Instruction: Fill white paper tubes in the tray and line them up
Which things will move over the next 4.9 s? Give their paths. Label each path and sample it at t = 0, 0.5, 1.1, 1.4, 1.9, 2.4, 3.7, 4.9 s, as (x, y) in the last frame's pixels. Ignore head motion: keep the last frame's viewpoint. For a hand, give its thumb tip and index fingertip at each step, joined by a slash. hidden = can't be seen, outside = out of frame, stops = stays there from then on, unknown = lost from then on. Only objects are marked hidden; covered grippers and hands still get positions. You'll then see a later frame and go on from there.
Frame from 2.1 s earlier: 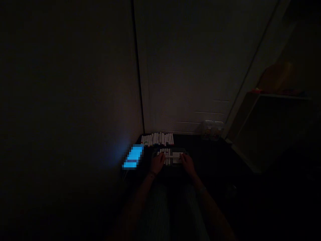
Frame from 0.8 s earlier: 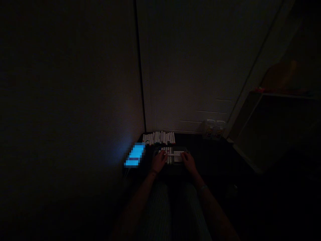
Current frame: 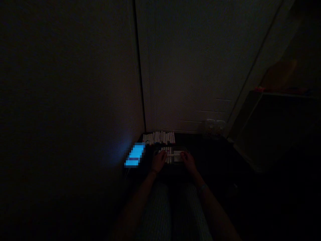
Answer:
left hand: (166, 154)/(167, 155) (167, 154)/(167, 155) (169, 156)/(168, 155) (168, 156)/(168, 155) (165, 157)/(167, 153) (168, 156)/(169, 155) (167, 149)/(166, 145) (171, 158)/(172, 158)

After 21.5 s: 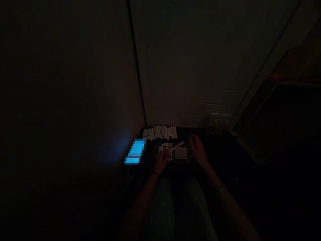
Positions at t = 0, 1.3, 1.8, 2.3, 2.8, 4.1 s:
left hand: (168, 153)/(170, 155) (174, 156)/(173, 154) (173, 157)/(173, 155) (173, 157)/(172, 156) (170, 154)/(171, 151) (171, 155)/(172, 153)

